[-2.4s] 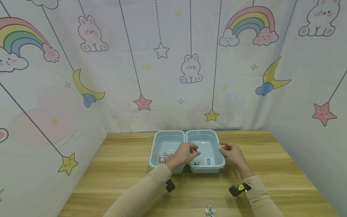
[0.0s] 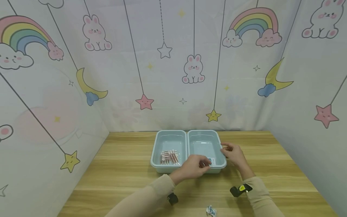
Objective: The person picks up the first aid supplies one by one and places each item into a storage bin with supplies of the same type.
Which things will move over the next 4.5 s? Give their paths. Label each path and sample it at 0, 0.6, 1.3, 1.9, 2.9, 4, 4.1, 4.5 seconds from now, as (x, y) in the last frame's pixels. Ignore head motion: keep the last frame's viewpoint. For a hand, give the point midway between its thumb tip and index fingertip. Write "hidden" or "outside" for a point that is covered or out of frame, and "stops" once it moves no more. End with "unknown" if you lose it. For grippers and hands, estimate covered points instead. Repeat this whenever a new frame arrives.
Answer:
left hand: (207, 165) (210, 173) (212, 183) (213, 185) (214, 191) (209, 202) stops

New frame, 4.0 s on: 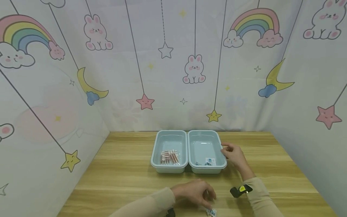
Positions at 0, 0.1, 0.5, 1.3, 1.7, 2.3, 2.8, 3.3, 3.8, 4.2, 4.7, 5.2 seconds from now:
small crumpled white-and-blue packet: (211, 212) (211, 212) (211, 212) (211, 212) (212, 212) (212, 212) (211, 212) (212, 211) (212, 206) (212, 195) (212, 182) (210, 175)
left hand: (209, 202) (209, 202) (209, 204) (209, 206) (208, 206) (207, 210) (206, 210) (207, 209) (207, 204) (207, 192) (207, 181) (205, 175)

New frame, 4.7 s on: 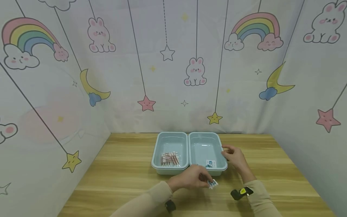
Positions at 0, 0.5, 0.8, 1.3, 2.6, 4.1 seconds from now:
small crumpled white-and-blue packet: (213, 184) (210, 177) (209, 173) (207, 167) (202, 156) (196, 165)
left hand: (207, 183) (205, 177) (205, 173) (202, 167) (199, 158) (196, 154)

